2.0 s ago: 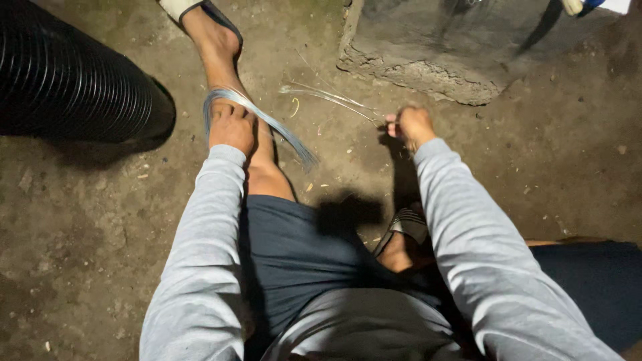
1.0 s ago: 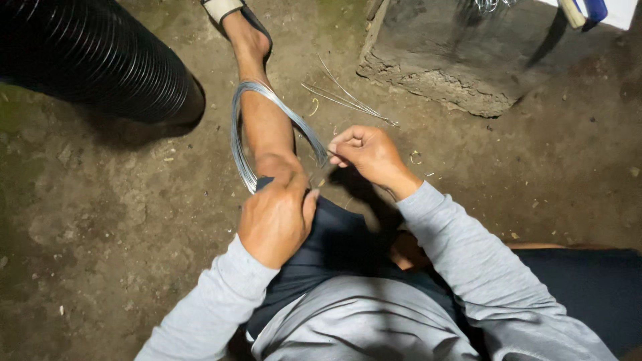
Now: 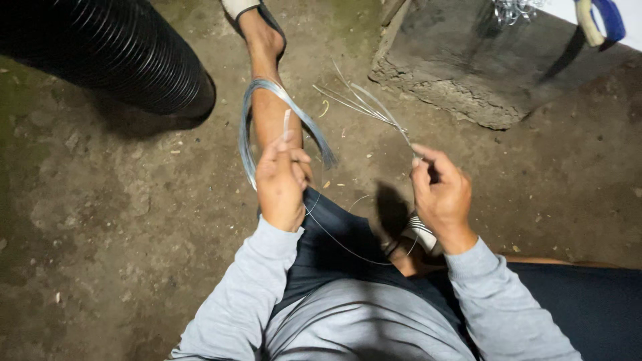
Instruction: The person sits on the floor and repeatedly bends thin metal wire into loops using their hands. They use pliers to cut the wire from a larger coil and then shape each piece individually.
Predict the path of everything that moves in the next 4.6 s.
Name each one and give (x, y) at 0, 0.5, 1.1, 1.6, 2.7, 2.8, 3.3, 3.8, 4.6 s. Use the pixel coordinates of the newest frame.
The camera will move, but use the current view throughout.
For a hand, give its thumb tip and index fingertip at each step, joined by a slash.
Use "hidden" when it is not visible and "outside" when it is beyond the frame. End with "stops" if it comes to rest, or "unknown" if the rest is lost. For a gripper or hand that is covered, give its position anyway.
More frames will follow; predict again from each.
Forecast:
thin silver wire piece: (386, 264) (379, 268) (360, 245) (419, 160) (362, 171) (367, 173) (368, 173) (366, 170) (386, 164)
left hand: (282, 144)/(292, 132) (340, 134)/(350, 130) (369, 144)/(376, 137) (410, 168)/(411, 160) (307, 101)/(317, 93) (293, 103)/(303, 96) (242, 108)/(257, 104) (241, 107)/(257, 103) (426, 199)/(421, 182)
right hand: (417, 162)/(416, 149) (399, 190)/(395, 173) (387, 201)/(386, 186) (428, 155)/(438, 144) (386, 190)/(388, 185) (397, 195)/(401, 189) (448, 203)/(457, 199) (451, 201)/(453, 195) (435, 192)/(432, 192)

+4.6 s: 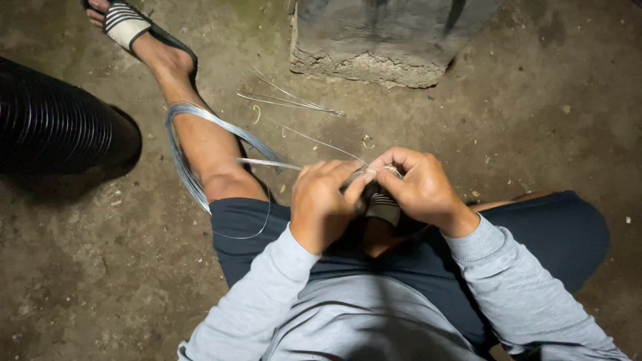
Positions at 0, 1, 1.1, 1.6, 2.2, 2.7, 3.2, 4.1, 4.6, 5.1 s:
thin silver wire piece: (321, 156) (320, 165) (320, 163) (322, 156) (333, 139) (340, 150) (338, 131) (362, 212) (387, 242) (405, 183)
thin silver wire piece: (236, 238) (236, 238) (236, 238) (236, 238) (236, 238) (236, 238) (236, 238) (236, 238) (236, 238) (252, 228)
left hand: (366, 180)/(359, 166) (354, 176)/(356, 174) (355, 177)/(356, 175) (357, 186)/(355, 185) (362, 203)/(357, 207) (358, 213)/(359, 215) (358, 224)/(356, 215) (356, 217)/(362, 225) (353, 242)/(364, 219) (250, 232)/(256, 218)
right hand: (375, 171)/(374, 171) (374, 181)/(372, 189) (372, 183)/(372, 191) (372, 187)/(368, 191) (385, 209)/(383, 198) (381, 218)/(382, 206) (384, 220)/(381, 220) (365, 231)/(372, 210) (412, 265)/(420, 251) (531, 161)/(538, 168)

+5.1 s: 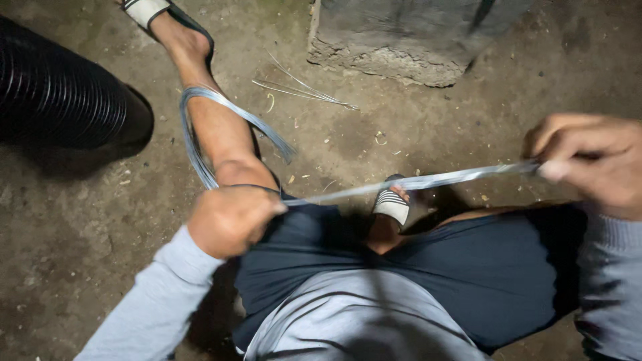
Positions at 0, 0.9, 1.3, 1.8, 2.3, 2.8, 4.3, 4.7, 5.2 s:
thin silver wire piece: (421, 182) (333, 102) stops
thin silver wire piece: (264, 214) (280, 206) (319, 208) (335, 212) (357, 216) (348, 240) (338, 171) stops
left hand: (259, 219)/(266, 206) (281, 221)/(275, 220) (315, 225)/(317, 214) (304, 213)/(299, 211) (230, 171)/(225, 152) (237, 151)/(248, 143) (337, 177)/(336, 164) (348, 178)/(349, 168) (345, 175)/(345, 166)
right hand: (556, 168)/(562, 177) (364, 151)/(364, 156) (321, 177)/(323, 169) (370, 176)/(361, 150) (397, 165)/(393, 145) (368, 193)/(359, 178) (352, 160)/(348, 156) (358, 162)/(360, 156) (358, 164)/(361, 156)

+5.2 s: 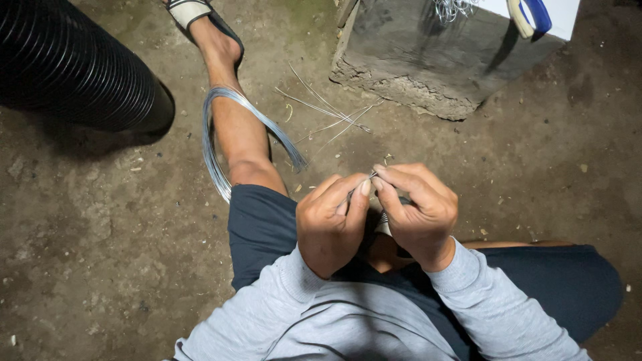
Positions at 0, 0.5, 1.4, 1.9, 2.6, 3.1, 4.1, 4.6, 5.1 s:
thin silver wire piece: (369, 176) (327, 187) (306, 199) (308, 197) (343, 180) (333, 194) (349, 149) (238, 203) (364, 179)
left hand: (366, 184)/(367, 176) (311, 146)/(325, 143) (158, 171)/(175, 172) (153, 176)/(170, 180) (372, 206)/(363, 185) (369, 200)/(368, 198) (368, 219)/(369, 224) (364, 235)/(366, 223) (371, 220)/(372, 230)
right hand: (377, 177)/(382, 169) (339, 208)/(339, 184) (409, 221)/(416, 213) (413, 217)/(411, 219) (387, 199)/(386, 201) (384, 208)/(376, 210) (383, 253)/(380, 222) (383, 226)/(377, 231) (391, 245)/(385, 221)

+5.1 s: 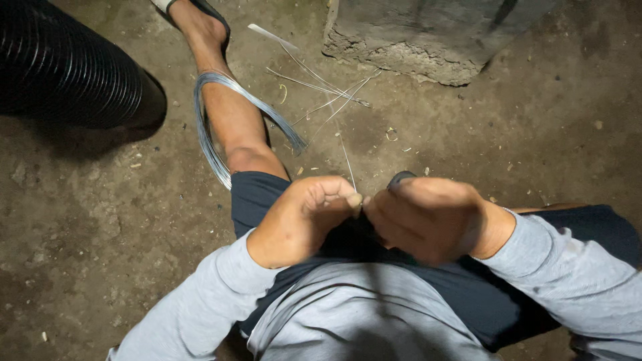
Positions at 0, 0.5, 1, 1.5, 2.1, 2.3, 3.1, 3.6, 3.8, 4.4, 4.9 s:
thin silver wire piece: (347, 158) (366, 203) (356, 146) (362, 160) (390, 250) (419, 208) (382, 179) (372, 181) (388, 188) (377, 104) (341, 78)
left hand: (358, 202)/(360, 213) (358, 216)/(358, 209) (358, 215)/(365, 214) (359, 216)/(368, 181) (339, 261)/(346, 243) (281, 230)/(275, 223) (379, 190)/(388, 167) (383, 213)/(387, 175) (389, 203)/(397, 175) (308, 137)/(302, 113) (246, 28)/(234, 1)
right hand: (380, 226)/(371, 202) (376, 204)/(375, 210) (378, 220)/(376, 208) (392, 222)/(384, 202) (458, 263)/(480, 256) (525, 209)/(552, 209) (393, 188)/(391, 181) (410, 188)/(409, 189) (424, 187)/(423, 189) (454, 97)/(451, 99) (414, 94)/(409, 99)

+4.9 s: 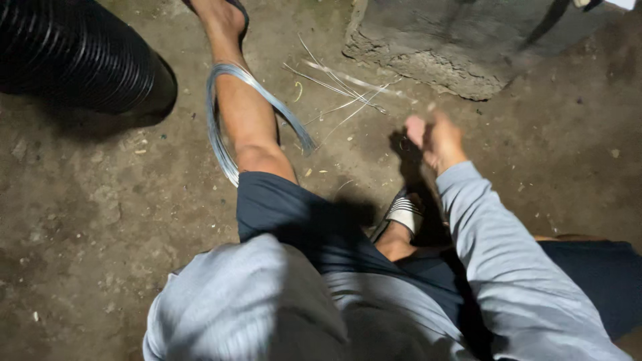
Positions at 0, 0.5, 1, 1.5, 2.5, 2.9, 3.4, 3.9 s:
curved bundle of silver wires: (224, 69) (224, 69) (224, 69) (224, 68) (257, 152) (264, 151) (250, 148) (250, 148)
thin silver wire piece: (361, 83) (344, 87) stops
left hand: (283, 30)/(274, 0) (246, 24)/outside (196, 53)/(173, 30) (216, 92)/(197, 75) (245, 160)/(250, 147) (267, 159)/(263, 152) (288, 184)/(289, 176) (352, 246)/(361, 230)
right hand: (433, 108)/(427, 111) (386, 143)/(382, 144) (378, 146)/(374, 147) (362, 162)/(359, 161) (359, 173)/(358, 169) (353, 179)/(354, 170) (335, 171)/(330, 171) (381, 185)/(370, 172)

